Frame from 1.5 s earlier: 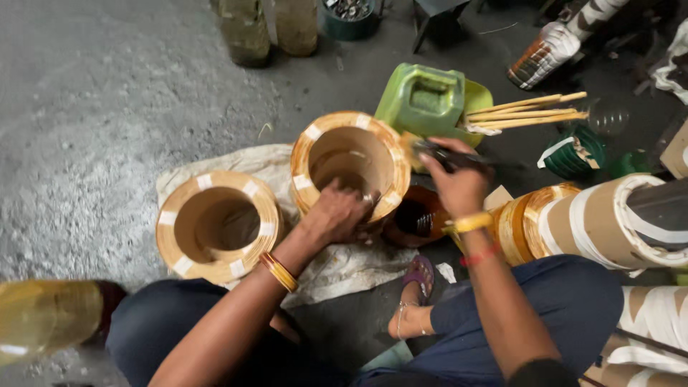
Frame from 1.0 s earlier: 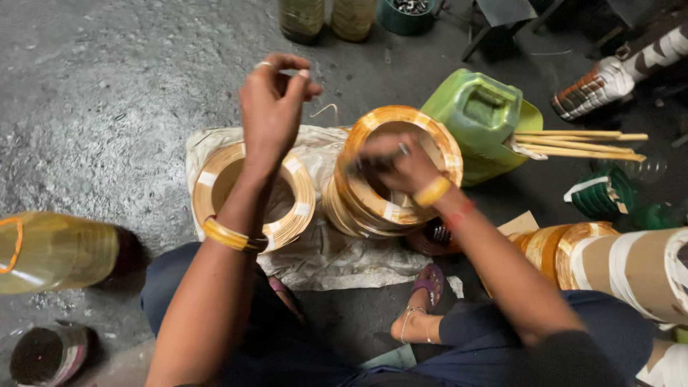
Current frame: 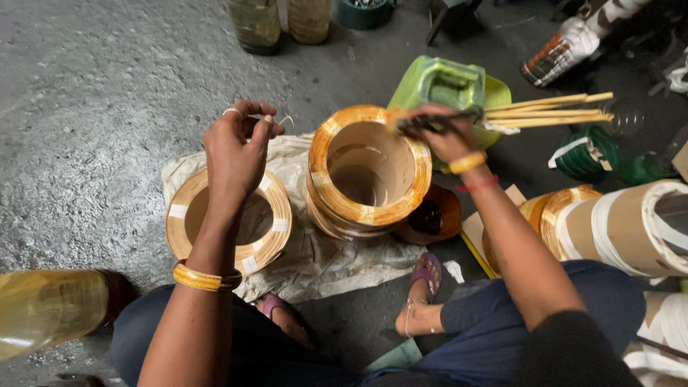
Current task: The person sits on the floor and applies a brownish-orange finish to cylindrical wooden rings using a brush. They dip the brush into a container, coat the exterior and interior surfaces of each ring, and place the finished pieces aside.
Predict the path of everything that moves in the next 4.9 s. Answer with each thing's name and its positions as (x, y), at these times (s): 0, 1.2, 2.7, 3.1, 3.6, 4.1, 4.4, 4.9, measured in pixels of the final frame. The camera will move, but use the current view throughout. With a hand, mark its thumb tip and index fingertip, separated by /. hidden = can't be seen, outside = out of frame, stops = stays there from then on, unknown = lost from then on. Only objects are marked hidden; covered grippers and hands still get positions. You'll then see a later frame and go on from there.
black-handled paintbrush: (432, 121) hidden hidden hidden hidden hidden (512, 243) (439, 224)
wooden ring with tape marks: (369, 168) (415, 199) (623, 214) (626, 214) (622, 214) (621, 243) stops
wooden ring with tape marks: (346, 226) (346, 226) (346, 226) (346, 226) (346, 226) (346, 226) (346, 226) (360, 204)
left hand: (266, 119)/(269, 115) (417, 195)/(398, 179) (590, 161)/(595, 178) (576, 165)/(584, 179) (575, 162)/(584, 174) (592, 158)/(607, 117) (398, 190)/(412, 143) (369, 273)/(368, 244)
right hand: (409, 130)/(405, 119) (503, 231)/(481, 218) (657, 269)/(647, 251) (653, 264)/(653, 249) (668, 270)/(661, 256) outside (600, 260)/(607, 250) (417, 234)/(414, 223)

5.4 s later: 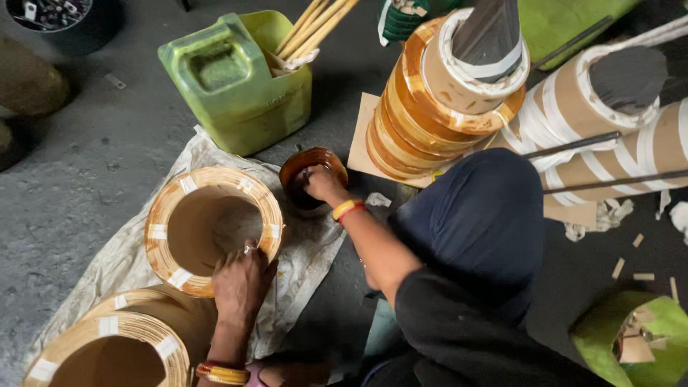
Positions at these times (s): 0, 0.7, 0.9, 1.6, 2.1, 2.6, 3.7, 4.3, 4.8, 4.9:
black-handled paintbrush: (306, 177) (340, 172) (323, 152) (211, 318) (161, 209) (163, 154) (242, 330) (259, 305) (148, 141) (171, 189)
wooden ring with tape marks: (215, 231) (199, 218) (189, 215) (191, 229) (149, 267) (181, 240) (194, 218) (190, 216) (197, 218) (197, 216)
left hand: (276, 261)/(251, 251) (171, 216)/(176, 212) (164, 219)/(174, 214) (80, 268)/(101, 243) (17, 305)/(8, 286) (77, 264)/(89, 251) (122, 246)/(137, 235) (128, 243)/(142, 233) (121, 229)/(157, 220) (108, 212)/(152, 199)
right hand: (309, 185)/(303, 181) (336, 161)/(329, 161) (320, 153)/(318, 149) (210, 322)/(191, 320) (155, 214)/(155, 205) (159, 175)/(178, 152) (233, 324)/(219, 323) (247, 295)/(234, 296) (153, 176)/(159, 156) (169, 195)/(157, 178)

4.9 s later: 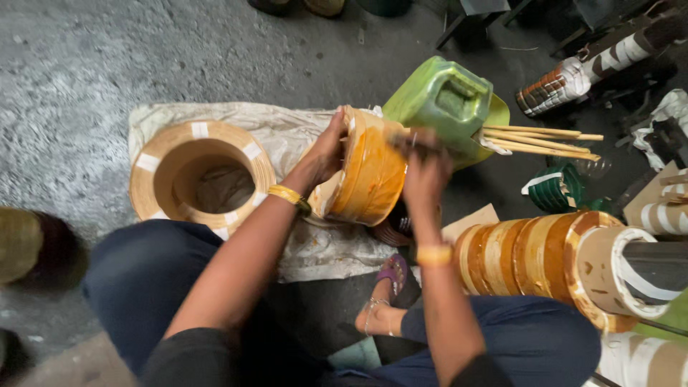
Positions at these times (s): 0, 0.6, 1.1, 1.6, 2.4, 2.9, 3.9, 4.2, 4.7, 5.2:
black-handled paintbrush: (415, 144) (435, 98) (385, 157) (334, 252) (400, 222) (399, 214) (384, 169) (385, 72) (475, 188) (421, 202)
wooden ring with tape marks: (363, 167) (372, 161) (364, 160) (362, 166) (361, 175) (360, 167) (361, 170) (359, 173) (376, 148) (375, 156)
left hand: (342, 111)/(366, 131) (346, 141)/(366, 148) (323, 140)/(357, 159) (315, 137)/(351, 162) (357, 130)/(364, 137) (349, 154)/(359, 157) (327, 138)/(363, 160) (323, 117)/(353, 144) (364, 116)/(381, 123) (344, 166)/(359, 144)
right hand: (411, 146)/(418, 132) (411, 113)/(424, 108) (381, 158)/(396, 154) (344, 236)/(338, 233) (395, 220)/(391, 211) (396, 210)/(394, 197) (378, 172)/(377, 165) (369, 100)/(384, 88) (464, 188)/(472, 186) (417, 197)/(424, 197)

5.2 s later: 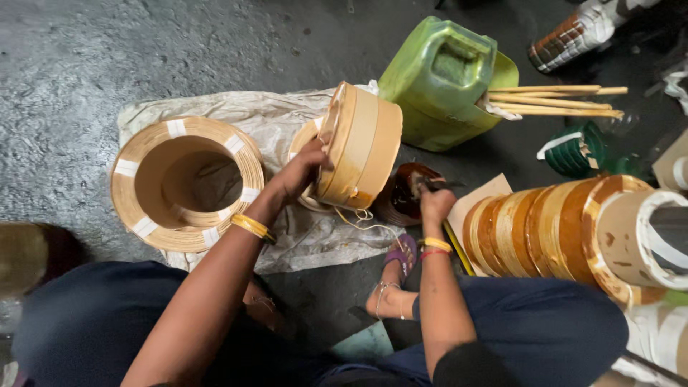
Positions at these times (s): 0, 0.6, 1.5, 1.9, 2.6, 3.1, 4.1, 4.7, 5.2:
black-handled paintbrush: (421, 188) (419, 143) (355, 256) (387, 164) (322, 183) (341, 168) (373, 148) (343, 192) (398, 203)
wooden ring with tape marks: (358, 147) (345, 163) (341, 164) (341, 161) (335, 154) (330, 175) (338, 162) (342, 165) (347, 180)
left hand: (324, 162)/(340, 136) (282, 122)/(291, 108) (278, 126)/(291, 113) (280, 125)/(293, 114) (284, 124)/(298, 120) (299, 103)/(344, 122) (292, 136)/(344, 156) (286, 133)/(333, 163) (325, 141)/(342, 147)
right hand: (417, 183)/(425, 183) (393, 148)/(399, 137) (359, 223)/(349, 207) (388, 163)/(415, 149) (319, 194)/(322, 186) (348, 171)/(331, 158) (370, 147)/(386, 130) (344, 192)/(336, 182) (397, 202)/(395, 192)

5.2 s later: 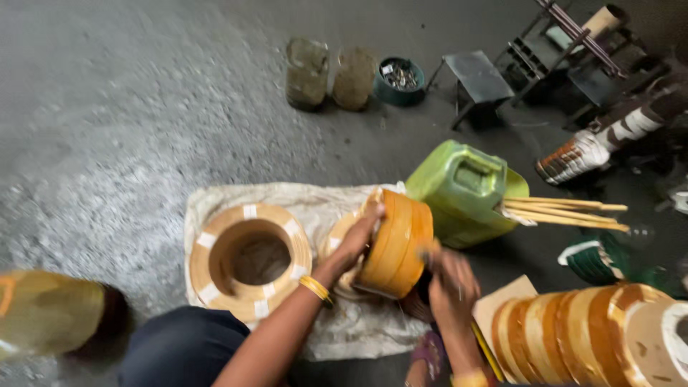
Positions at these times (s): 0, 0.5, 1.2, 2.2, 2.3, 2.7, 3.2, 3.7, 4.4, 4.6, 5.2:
black-handled paintbrush: (441, 267) (450, 277) (471, 292) (464, 212) (446, 208) (455, 269) (461, 293) (466, 306) (435, 208) (379, 196) (428, 208)
wooden ring with tape marks: (393, 244) (399, 235) (395, 240) (394, 239) (392, 239) (394, 239) (393, 238) (417, 237) (390, 233) stops
left hand: (379, 210)/(389, 216) (363, 207)/(375, 211) (348, 209)/(361, 211) (347, 208)/(362, 211) (345, 208)/(359, 210) (348, 207)/(363, 209) (350, 206)/(365, 207) (409, 220)/(404, 218) (382, 237)/(377, 227) (326, 185)/(315, 162) (366, 243)/(371, 232)
right hand: (440, 266)/(439, 256) (444, 276)/(457, 274) (460, 292)/(461, 288) (439, 214)/(441, 200) (429, 207)/(430, 195) (437, 266)/(447, 261) (440, 292)/(445, 281) (455, 302)/(455, 293) (425, 207)/(429, 198) (378, 202)/(374, 189) (426, 212)/(416, 201)

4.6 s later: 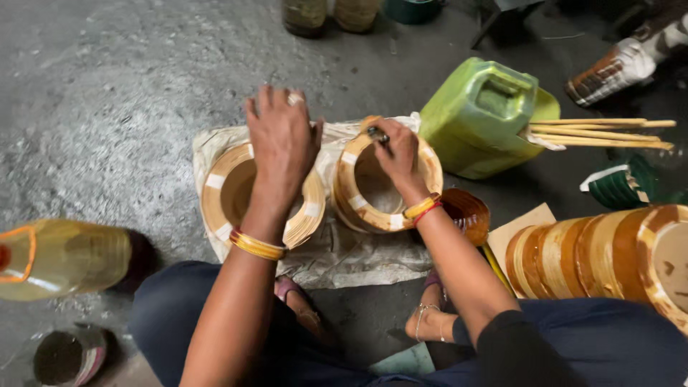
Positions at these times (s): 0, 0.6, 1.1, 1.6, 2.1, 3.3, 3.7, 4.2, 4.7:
black-handled paintbrush: (377, 133) (434, 141) (519, 210) (502, 208) (469, 220) (498, 212) (468, 153) (274, 334) (55, 43)
wooden ring with tape marks: (389, 177) (393, 175) (402, 171) (363, 202) (247, 203) (255, 223) stops
wooden ring with tape marks: (363, 218) (363, 218) (363, 218) (363, 218) (363, 218) (322, 152) (236, 154) (231, 156) (240, 161)
left hand: (314, 127)/(299, 101) (366, 186)/(372, 174) (414, 230)/(409, 208) (395, 215)/(362, 200) (340, 223)/(320, 190) (330, 194)/(344, 197) (142, 187)/(201, 185) (37, 233)/(159, 164) (56, 219)/(174, 166)
right hand: (376, 140)/(371, 126) (431, 146)/(420, 136) (495, 213)/(497, 207) (495, 210)/(503, 203) (463, 217)/(475, 225) (498, 199)/(493, 193) (463, 155)/(466, 131) (246, 307)/(224, 315) (92, 88)/(67, 52)

